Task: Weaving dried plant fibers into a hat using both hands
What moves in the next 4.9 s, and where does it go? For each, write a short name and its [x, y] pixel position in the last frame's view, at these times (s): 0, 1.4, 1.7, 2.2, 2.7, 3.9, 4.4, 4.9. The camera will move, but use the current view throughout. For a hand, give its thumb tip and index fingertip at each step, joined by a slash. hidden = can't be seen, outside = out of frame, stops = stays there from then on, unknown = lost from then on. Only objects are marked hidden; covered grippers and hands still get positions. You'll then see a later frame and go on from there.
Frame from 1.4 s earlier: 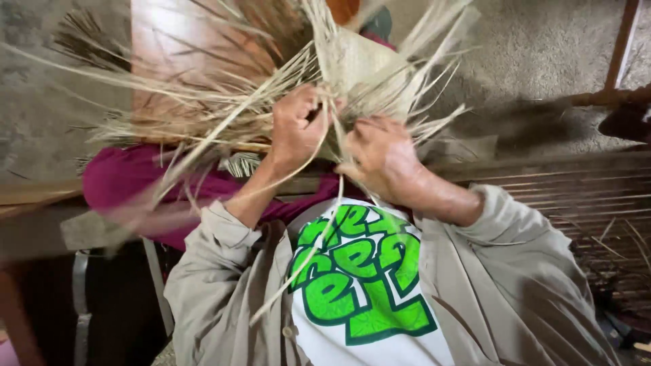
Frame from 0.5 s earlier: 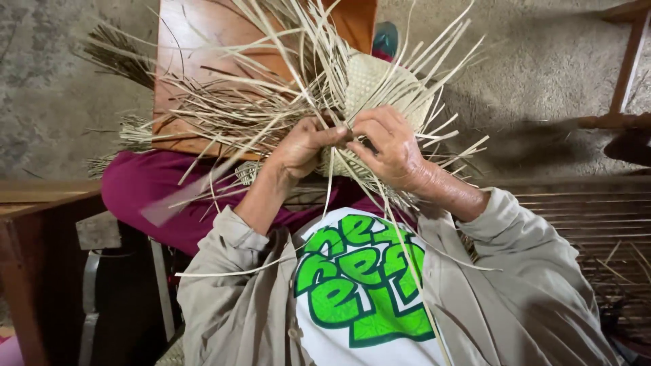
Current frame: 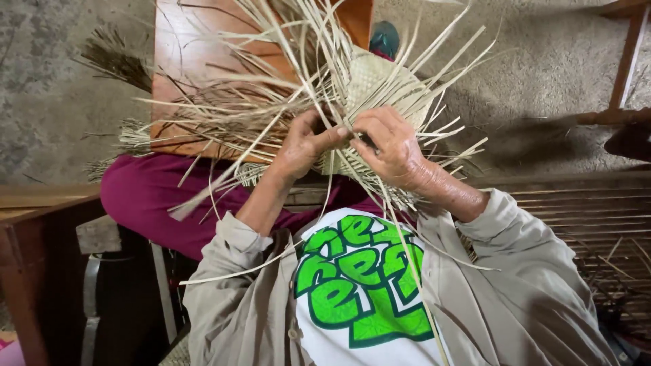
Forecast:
partly woven straw hat with loose fibers: [364, 98] [365, 97] [363, 96] [368, 111] [367, 106] [367, 103] [367, 103] [363, 98]
left hand: [349, 130]/[344, 115] [356, 128]/[345, 128] [351, 129]/[338, 123] [348, 127]/[339, 134] [341, 140]/[334, 142] [342, 149]/[343, 140] [342, 148]/[344, 146] [346, 159]/[343, 149]
right hand: [350, 140]/[355, 131] [350, 135]/[341, 117] [353, 131]/[341, 114] [315, 272]/[303, 272] [356, 145]/[358, 133] [352, 153]/[366, 151] [369, 139]/[367, 136] [338, 138]/[330, 143]

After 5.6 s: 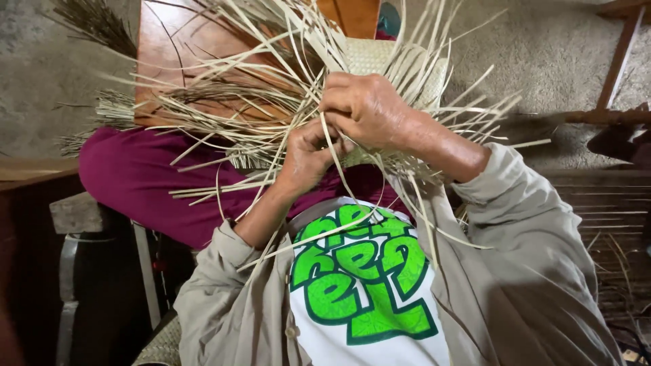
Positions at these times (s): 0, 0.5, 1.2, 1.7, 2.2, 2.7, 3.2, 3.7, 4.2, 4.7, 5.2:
partly woven straw hat with loose fibers: [366, 81] [368, 89] [371, 86] [371, 86] [371, 86] [371, 90] [376, 96] stops
left hand: [358, 148]/[347, 141] [348, 136]/[350, 133] [350, 137]/[352, 137] [351, 135]/[351, 129] [343, 130]/[344, 144] [342, 132]/[344, 142] [357, 139]/[356, 146] [357, 138]/[354, 145] [356, 141]/[352, 151] [357, 146]/[357, 153] [364, 144]/[355, 152]
right hand: [324, 114]/[329, 115] [361, 122]/[377, 122] [354, 122]/[365, 129] [352, 124]/[361, 121] [339, 123]/[348, 124] [356, 151]/[364, 153] [375, 141]/[374, 134] [354, 142]/[355, 140] [347, 123]/[343, 128] [356, 126]/[361, 129] [352, 122]/[359, 121]

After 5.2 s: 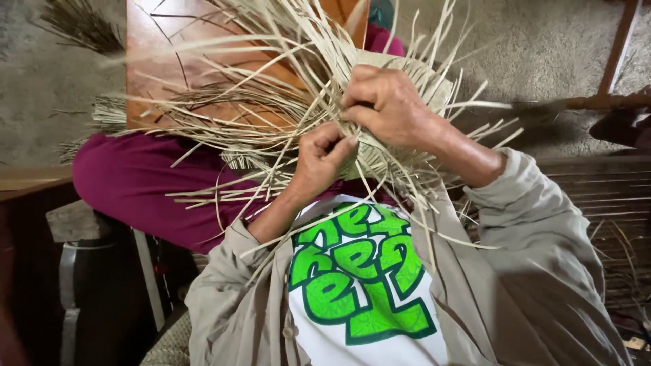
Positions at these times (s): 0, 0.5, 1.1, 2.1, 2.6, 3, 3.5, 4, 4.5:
partly woven straw hat with loose fibers: [368, 94] [373, 97] [372, 99] [370, 96] [375, 60] [359, 65] [362, 77] [358, 81] [365, 82]
left hand: [357, 140]/[349, 148] [358, 134]/[360, 136] [359, 133]/[355, 148] [359, 143]/[356, 141] [345, 77]/[338, 74] [336, 83]/[324, 81] [304, 49]/[301, 55] [302, 109]/[310, 115] [331, 114]/[330, 103]
right hand: [344, 118]/[351, 117] [367, 141]/[376, 132] [365, 141]/[368, 143] [353, 131]/[359, 127] [355, 126]/[337, 118] [409, 129]/[391, 132] [360, 140]/[374, 153] [358, 140]/[377, 156] [355, 145]/[374, 160]

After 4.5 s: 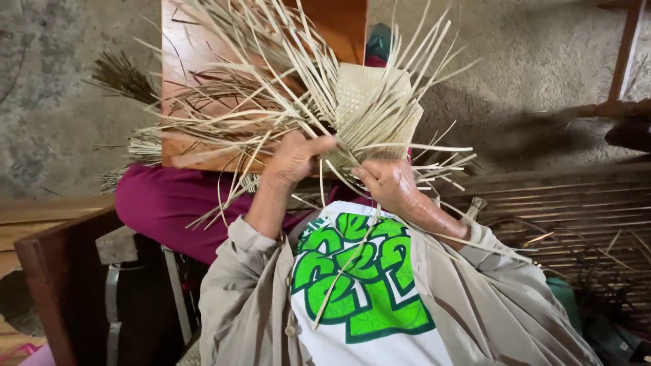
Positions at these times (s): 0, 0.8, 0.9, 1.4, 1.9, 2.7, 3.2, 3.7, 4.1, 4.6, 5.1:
partly woven straw hat with loose fibers: [361, 114] [345, 112] [347, 111] [346, 100] [346, 97] [351, 111] [351, 149] [345, 137] [375, 109] stops
left hand: [332, 144]/[332, 133] [335, 140]/[321, 135] [330, 140]/[319, 134] [337, 123]/[334, 125] [330, 124]/[325, 129] [325, 126]/[321, 132] [326, 186]/[322, 190] [326, 170]/[324, 171] [348, 116]/[343, 132] [337, 152]/[337, 147] [339, 149]/[340, 144]
right hand: [356, 170]/[374, 182] [327, 148]/[319, 134] [327, 145]/[317, 127] [333, 134]/[319, 118] [332, 127]/[320, 114] [300, 200]/[294, 192] [356, 174]/[355, 162] [368, 149]/[372, 150] [345, 163]/[374, 146] [351, 158]/[372, 150] [349, 152]/[371, 144]

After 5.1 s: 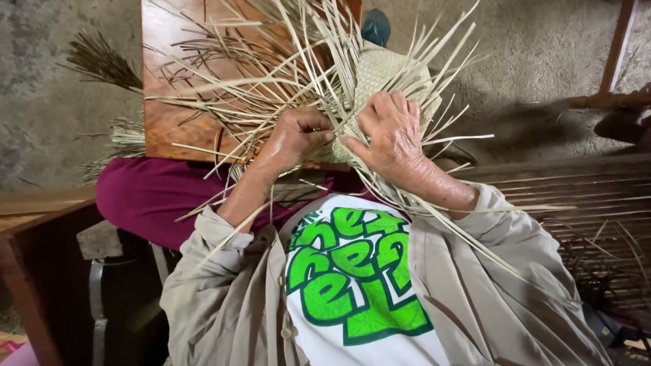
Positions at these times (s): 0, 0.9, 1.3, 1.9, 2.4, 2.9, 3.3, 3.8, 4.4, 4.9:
left hand: [335, 139]/[336, 134] [342, 145]/[338, 137] [347, 145]/[341, 138] [349, 138]/[346, 135] [347, 138]/[345, 135] [344, 140]/[345, 144] [349, 140]/[349, 136] [349, 138]/[349, 140] [349, 139]/[347, 135] [349, 135]/[341, 146]
right hand: [346, 142]/[369, 134] [347, 140]/[361, 127] [336, 124]/[330, 123] [357, 122]/[364, 118] [346, 125]/[354, 121] [397, 62]/[454, 31] [354, 132]/[365, 132] [362, 112]/[371, 115] [346, 129]/[352, 125] [349, 147]/[362, 147]

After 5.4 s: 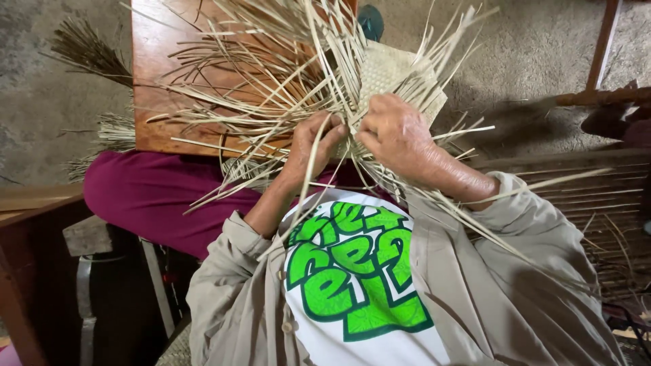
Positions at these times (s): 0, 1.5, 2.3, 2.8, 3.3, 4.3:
left hand: [348, 129]/[345, 131] [354, 130]/[349, 132] [352, 121]/[347, 135] [357, 126]/[353, 135] [360, 129]/[355, 134] [360, 124]/[359, 127]
right hand: [362, 133]/[372, 137] [350, 115]/[354, 113] [357, 139]/[358, 140] [366, 136]/[368, 122] [359, 128]/[357, 129] [359, 120]/[357, 113]

